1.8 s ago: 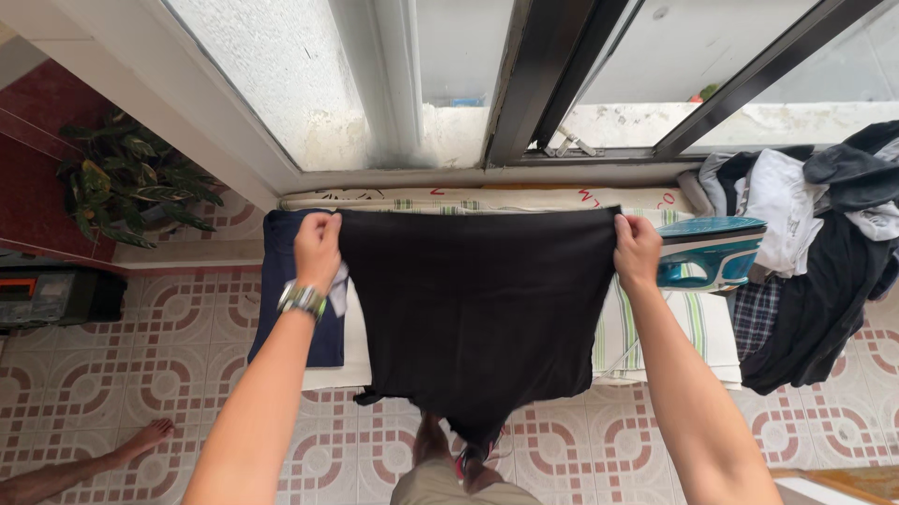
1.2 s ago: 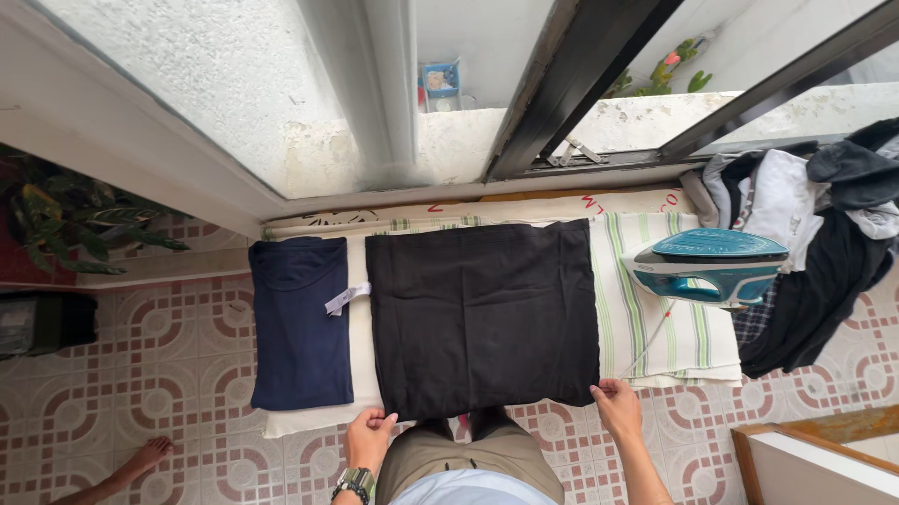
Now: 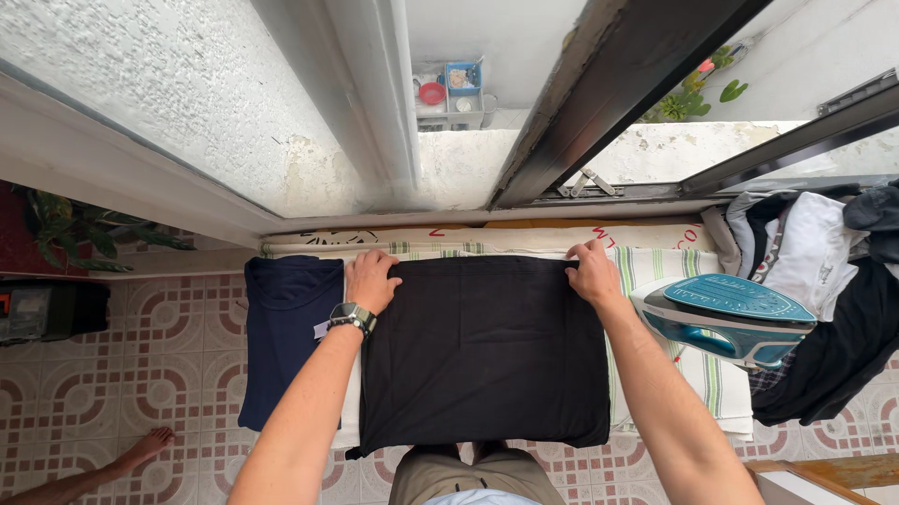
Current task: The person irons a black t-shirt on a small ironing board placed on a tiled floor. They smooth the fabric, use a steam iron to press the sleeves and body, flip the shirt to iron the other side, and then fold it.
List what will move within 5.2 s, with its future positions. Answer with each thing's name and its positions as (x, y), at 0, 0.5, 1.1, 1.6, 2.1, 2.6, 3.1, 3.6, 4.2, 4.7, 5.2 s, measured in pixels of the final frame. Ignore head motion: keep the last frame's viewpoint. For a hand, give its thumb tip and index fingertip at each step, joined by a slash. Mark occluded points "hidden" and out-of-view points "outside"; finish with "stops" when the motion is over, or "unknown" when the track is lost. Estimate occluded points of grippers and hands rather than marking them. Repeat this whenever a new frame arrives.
black t-shirt: (483, 351) (481, 347) (488, 363) (489, 359) (484, 360) (484, 364) (485, 370) (483, 365) (484, 356) stops
teal and white steam iron: (728, 320) (728, 320) (728, 320) (728, 320) (728, 320) (728, 320) (728, 320) (728, 320) (733, 325) (534, 366) (407, 339)
left hand: (398, 279)/(396, 265) (384, 266)/(377, 261) (380, 453)/(366, 454) (379, 450)/(371, 450) (371, 449)/(366, 447) (352, 459)/(351, 454) (352, 452)/(347, 455) (362, 412)/(354, 412) (450, 413)/(448, 380) (372, 397)/(356, 375) (359, 398)/(347, 394)
right hand: (568, 270)/(570, 258) (568, 257)/(571, 254) (590, 437)/(603, 436) (601, 443)/(599, 436) (595, 445)/(601, 443) (628, 453)/(624, 448) (613, 455)/(612, 453) (613, 395)/(617, 400) (724, 341)/(747, 339) (539, 374)/(543, 357) (389, 334)/(408, 332)

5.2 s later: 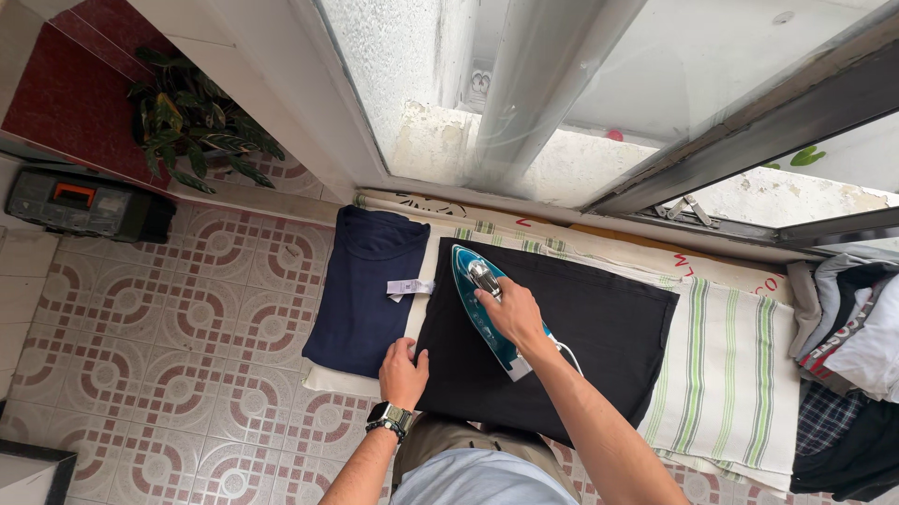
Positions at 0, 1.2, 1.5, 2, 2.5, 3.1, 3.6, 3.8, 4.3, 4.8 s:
black t-shirt: (551, 337) (531, 345) (543, 346) (540, 353) (537, 344) (538, 346) (535, 344) (531, 344) (536, 339) (537, 335)
teal and white steam iron: (492, 306) (686, 369) (610, 373) (510, 296) (583, 367) (605, 317) (666, 353) (688, 329) (595, 391) (509, 372)
left hand: (423, 351)/(412, 344) (424, 353)/(416, 359) (422, 354)/(414, 357) (419, 354)/(413, 356) (418, 353)/(411, 356) (417, 355)/(410, 357) (418, 354)/(411, 356) (418, 354)/(411, 357) (406, 404)/(399, 403) (402, 402)/(395, 403)
right hand: (479, 296)/(493, 300) (693, 347)/(692, 365) (604, 369)/(609, 361) (487, 285)/(501, 284) (557, 360)/(565, 348) (595, 306)/(605, 300) (660, 341)/(670, 337) (690, 310)/(700, 316) (581, 375)/(592, 363) (485, 371)/(498, 364)

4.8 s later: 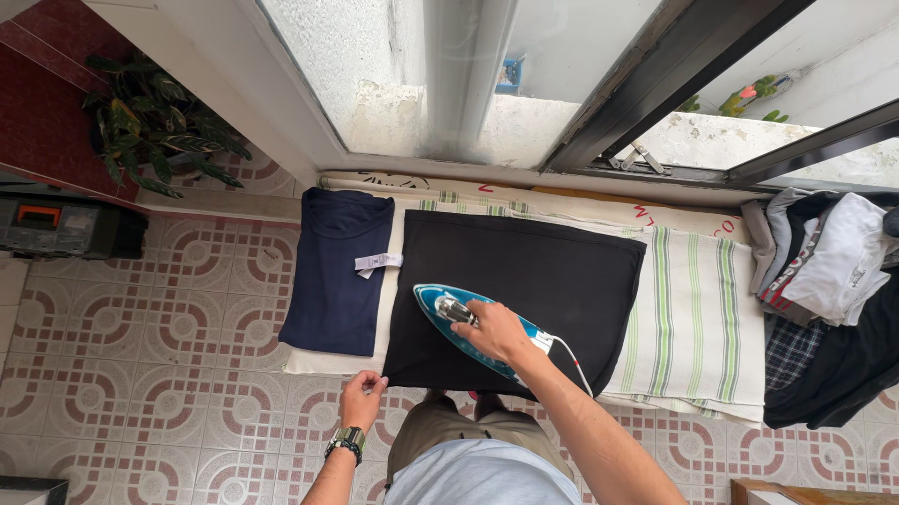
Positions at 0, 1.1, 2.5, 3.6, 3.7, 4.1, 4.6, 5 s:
black t-shirt: (511, 302) (512, 305) (506, 310) (555, 326) (555, 326) (555, 326) (555, 326) (530, 306)
teal and white steam iron: (478, 327) (653, 345) (640, 368) outside outside outside outside outside
left hand: (385, 379)/(379, 381) (395, 378)/(383, 372) (382, 373)/(381, 376) (617, 451)/(635, 443) (622, 457)/(625, 452) (594, 491)/(599, 472) (593, 445)/(585, 428) (608, 433)/(594, 426)
right hand: (455, 329)/(468, 323) (663, 320)/(661, 338) (659, 348)/(660, 365) outside outside outside outside outside

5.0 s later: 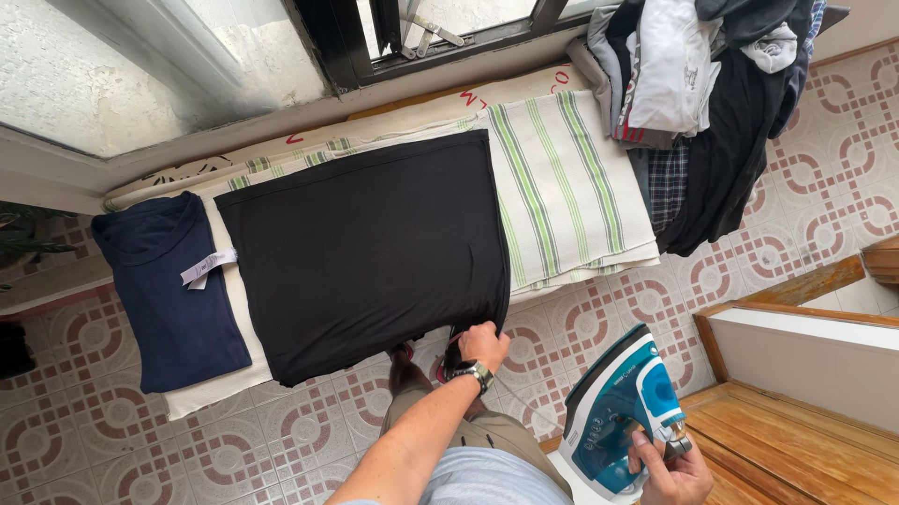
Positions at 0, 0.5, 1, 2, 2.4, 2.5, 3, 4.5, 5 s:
black t-shirt: (371, 250) (398, 247) (372, 258) (372, 258) (375, 256) (377, 255) (363, 257) (373, 255) (371, 250)
teal and white steam iron: (624, 417) (547, 387) (471, 289) (474, 322) (314, 321) (288, 312) (222, 275) (396, 244) (296, 310)
left hand: (508, 335)/(496, 335) (417, 363)/(418, 361) (271, 369)/(266, 373) (259, 359)/(259, 363) (263, 373)/(259, 369) (263, 374)/(261, 370) (259, 378)/(259, 370) (275, 376)/(273, 377) (268, 384)/(272, 381)
right hand: (639, 436)/(651, 426) (559, 393)/(562, 392) (474, 273)/(481, 284) (475, 309)/(481, 319) (301, 310)/(325, 305) (265, 301)/(295, 301) (194, 261)/(225, 261) (386, 231)/(401, 229) (279, 335)/(295, 316)

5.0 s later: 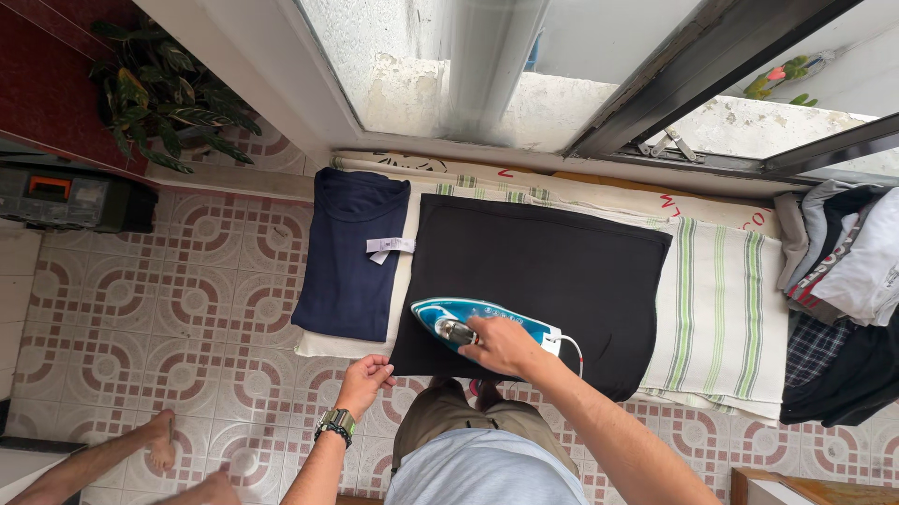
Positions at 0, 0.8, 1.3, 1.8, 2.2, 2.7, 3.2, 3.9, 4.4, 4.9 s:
teal and white steam iron: (482, 332) (436, 256) (497, 310) (667, 334) (653, 295) (542, 294) (479, 286) (615, 361) (634, 323) (593, 299)
right hand: (462, 350)/(476, 336) (423, 231)/(440, 244) (492, 294)/(506, 299) (686, 306)/(682, 321) (666, 268)/(666, 286) (536, 281)/(546, 272) (465, 274)/(482, 270) (625, 353)/(627, 359) (647, 306)/(647, 321) (592, 283)/(598, 287)

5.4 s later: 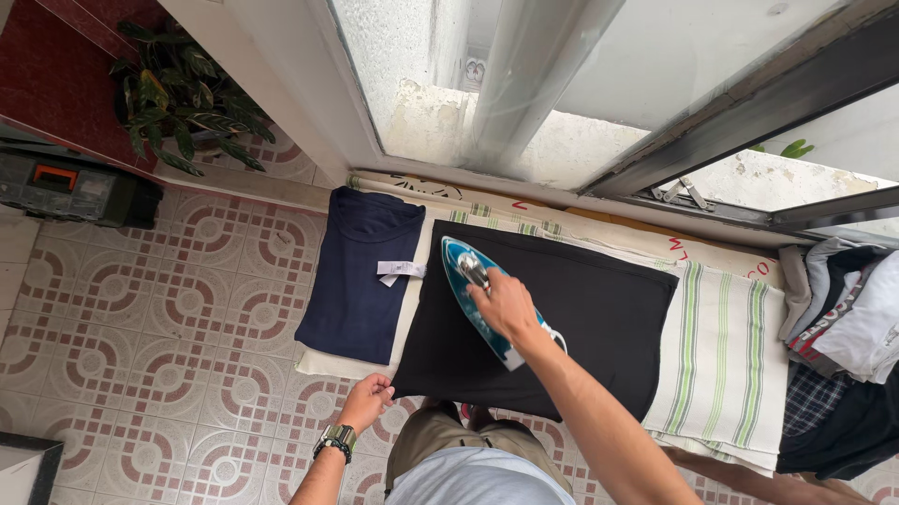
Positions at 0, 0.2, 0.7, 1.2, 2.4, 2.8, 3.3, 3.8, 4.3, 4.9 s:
teal and white steam iron: (487, 297) (485, 263) (493, 371) (564, 385) (626, 436) (648, 392) (644, 346) (533, 329) (494, 317) (499, 277)
right hand: (471, 285)/(488, 287) (469, 247)/(487, 249) (474, 392)/(489, 379) (551, 393)/(560, 380) (620, 445)/(623, 439) (657, 379)/(657, 385) (650, 329)/(654, 341) (521, 322)/(535, 315) (481, 310)/(497, 304) (493, 273)/(508, 273)

